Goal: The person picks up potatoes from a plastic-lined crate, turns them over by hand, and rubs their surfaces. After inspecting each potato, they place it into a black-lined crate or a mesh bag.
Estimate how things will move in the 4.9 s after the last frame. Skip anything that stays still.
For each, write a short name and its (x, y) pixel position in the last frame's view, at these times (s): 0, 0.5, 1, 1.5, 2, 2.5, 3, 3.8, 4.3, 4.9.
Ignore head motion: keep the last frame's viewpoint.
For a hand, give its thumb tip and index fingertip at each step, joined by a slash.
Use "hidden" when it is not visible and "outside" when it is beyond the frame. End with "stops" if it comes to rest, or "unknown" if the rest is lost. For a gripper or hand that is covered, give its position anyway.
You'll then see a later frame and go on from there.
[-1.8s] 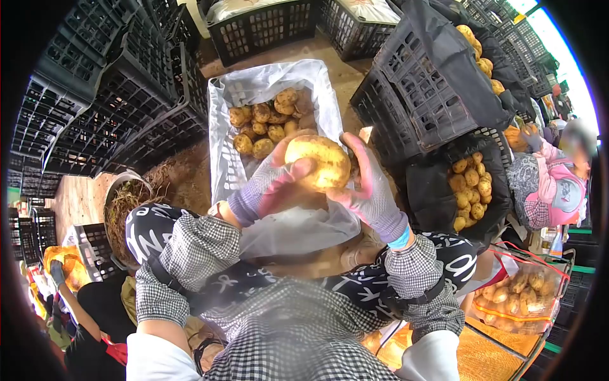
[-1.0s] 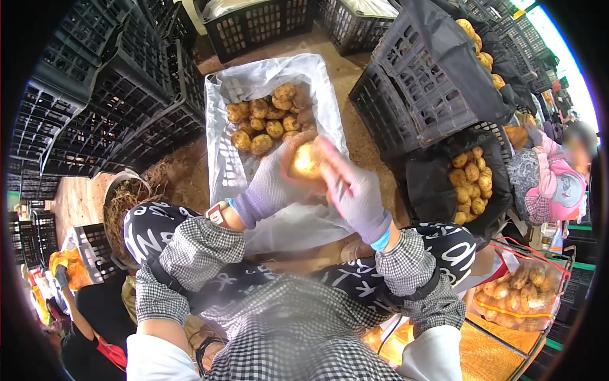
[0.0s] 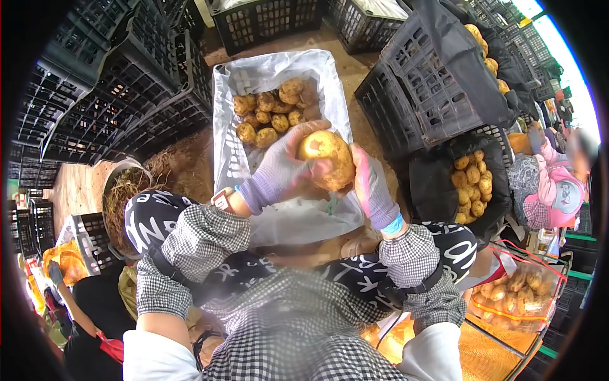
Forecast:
large oval yellow potato: (326, 159) (327, 152) (323, 147) (322, 143) (339, 149) (333, 152) (513, 43) hidden hidden hidden
small yellow potato: hidden hidden hidden hidden hidden hidden hidden (344, 157) (358, 140) hidden
small scraper with green cord: hidden (380, 120) (345, 139) (389, 122) (375, 124) (360, 127) (503, 90) (359, 128) hidden hidden
left hand: (332, 163)/(326, 129) (317, 152)/(316, 124) (332, 175)/(318, 119) (307, 144)/(314, 125) (313, 125)/(338, 136) (307, 138)/(325, 145) (302, 85)/(285, 81) (347, 156)/(343, 149) (300, 114)/(301, 107) (291, 162)/(281, 145)
right hand: (346, 155)/(335, 143) (364, 142)/(364, 120) (345, 164)/(346, 132) (375, 142)/(378, 116) (355, 150)/(356, 137) (340, 153)/(348, 127) (507, 95)/(494, 74) (345, 181)/(341, 134) (380, 168)/(365, 133) (554, 337)/(561, 323)

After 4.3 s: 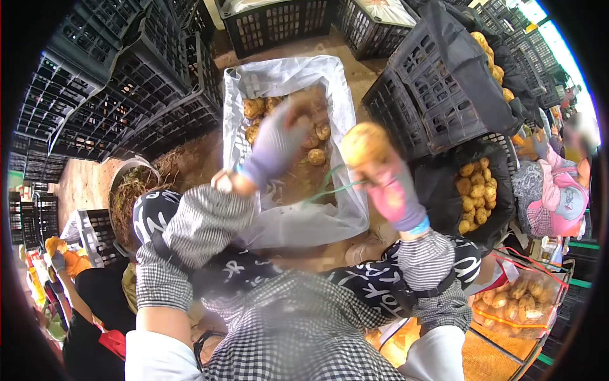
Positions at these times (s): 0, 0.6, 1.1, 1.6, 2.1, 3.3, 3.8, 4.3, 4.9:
round muddy potato: hidden hidden (354, 165) (337, 169) (336, 165) (322, 165) (320, 161) (322, 161) (333, 163)
small scraper with green cord: hidden hidden (396, 144) (380, 143) (357, 155) hidden hidden hidden (356, 144)
left hand: (309, 120)/(310, 112) (299, 166)/(289, 149) (340, 151)/(353, 143) (305, 150)/(343, 159) (314, 148)/(344, 147) (310, 146)/(341, 152) (300, 141)/(329, 143) (304, 142)/(334, 142) (338, 182)/(337, 136)

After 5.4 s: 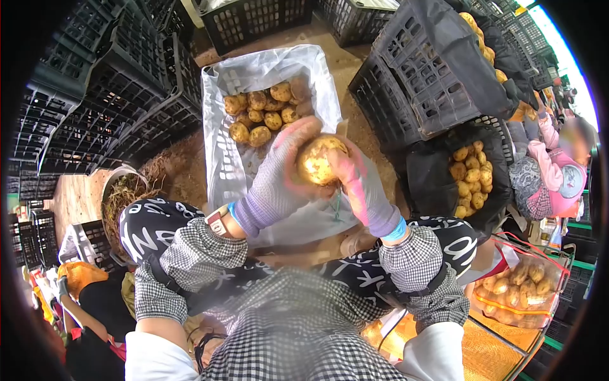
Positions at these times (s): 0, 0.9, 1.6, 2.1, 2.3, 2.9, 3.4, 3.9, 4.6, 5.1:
round muddy potato: (322, 160) (312, 152) (312, 151) (315, 149) (327, 169) hidden hidden hidden hidden hidden
large speckled potato: (239, 132) (239, 132) (239, 132) (239, 132) (239, 132) (277, 144) (332, 163) (344, 178) (316, 164) (320, 166)
small scraper with green cord: (342, 130) hidden hidden (363, 120) (350, 138) (423, 115) (353, 132) (360, 145) (335, 150) hidden
left hand: (324, 183)/(312, 119) (323, 182)/(313, 128) (318, 173)/(311, 131) (293, 146)/(314, 137) (306, 156)/(324, 159) (248, 136)/(244, 125) (317, 176)/(322, 133) (330, 196)/(325, 148) (321, 191)/(315, 133) (291, 175)/(315, 146)
right hand: (333, 149)/(324, 143) (332, 173)/(328, 142) (319, 174)/(314, 146) (347, 154)/(350, 122) (319, 179)/(333, 144) (417, 127)/(408, 117) (326, 178)/(339, 138) (351, 171)/(342, 151) (341, 178)/(339, 140) (338, 184)/(331, 154)

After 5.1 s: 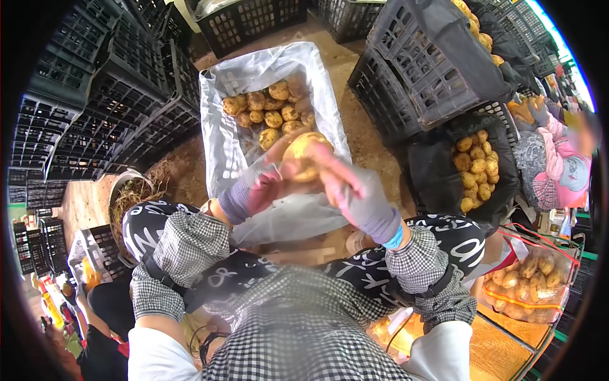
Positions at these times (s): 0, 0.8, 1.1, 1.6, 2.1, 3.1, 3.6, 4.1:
large speckled potato: (306, 156) (302, 156) (298, 152) (300, 143) (296, 147) (312, 141) (363, 116) hidden
left hand: (278, 167)/(306, 139) (281, 142)/(308, 145) (279, 137)/(306, 142) (266, 138)/(301, 129) (271, 136)/(309, 135) (308, 171)/(297, 107) (233, 82)/(246, 74) (281, 143)/(276, 133)
right hand: (329, 175)/(320, 145) (312, 170)/(303, 140) (315, 168)/(300, 139) (316, 163)/(311, 135) (318, 162)/(309, 131) (326, 152)/(323, 134) (372, 128)/(366, 120) (415, 104)/(406, 90)

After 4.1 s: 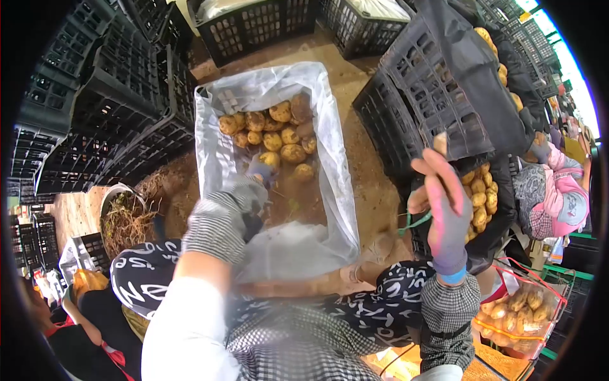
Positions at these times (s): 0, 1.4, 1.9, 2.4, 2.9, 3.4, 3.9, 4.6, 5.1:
oval speckled potato: (269, 161) (315, 223) (310, 207) (309, 202) (300, 199) (298, 194) (290, 193) (303, 199) (298, 208)
small scraper with green cord: (440, 146) (330, 192) (355, 167) (326, 192) hidden hidden hidden (312, 190) (312, 199)
left hand: (280, 167)/(274, 155) (306, 253)/(313, 196) (280, 203)/(311, 195) (276, 194)/(313, 196) (282, 189)/(320, 201) (277, 182)/(317, 188) (260, 181)/(300, 183) (285, 189)/(319, 190) (268, 184)/(308, 210)
right hand: (438, 177)/(429, 154) (327, 245)/(322, 198) (345, 209)/(347, 173) (335, 223)/(328, 192) (313, 242)/(293, 224) (317, 235)/(307, 210) (327, 232)/(305, 212) (327, 214)/(320, 189) (324, 228)/(311, 201)

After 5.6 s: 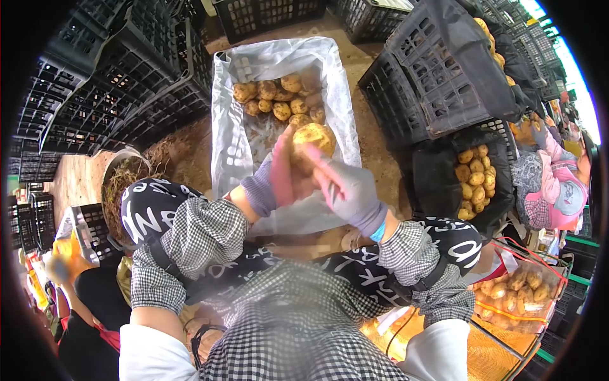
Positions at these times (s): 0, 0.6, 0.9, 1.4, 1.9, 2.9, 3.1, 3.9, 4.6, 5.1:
oval speckled potato: (313, 145) (306, 149) (308, 150) (311, 150) (324, 144) (472, 69) (500, 26) hidden hidden hidden
small round potato: hidden hidden hidden hidden hidden (309, 139) (309, 139) (326, 149) (327, 153) (330, 147)
small scraper with green cord: (325, 132) (320, 137) (318, 139) (329, 125) hidden hidden (492, 93) (355, 118) (353, 123) (366, 111)
left hand: (289, 127)/(324, 148) (291, 125)/(327, 149) (288, 129)/(329, 150) (291, 123)/(330, 140) (298, 109)/(319, 116) (302, 152)/(302, 153) (291, 132)/(293, 125) (337, 178)/(333, 137) (320, 177)/(337, 127) (330, 154)/(323, 107)
right hand: (323, 175)/(308, 145) (327, 167)/(315, 139) (325, 166)/(314, 138) (341, 151)/(338, 123) (346, 150)/(334, 127) (471, 109)/(467, 78) (479, 115)/(472, 101) (336, 152)/(342, 126) (350, 142)/(329, 131) (335, 166)/(337, 114)

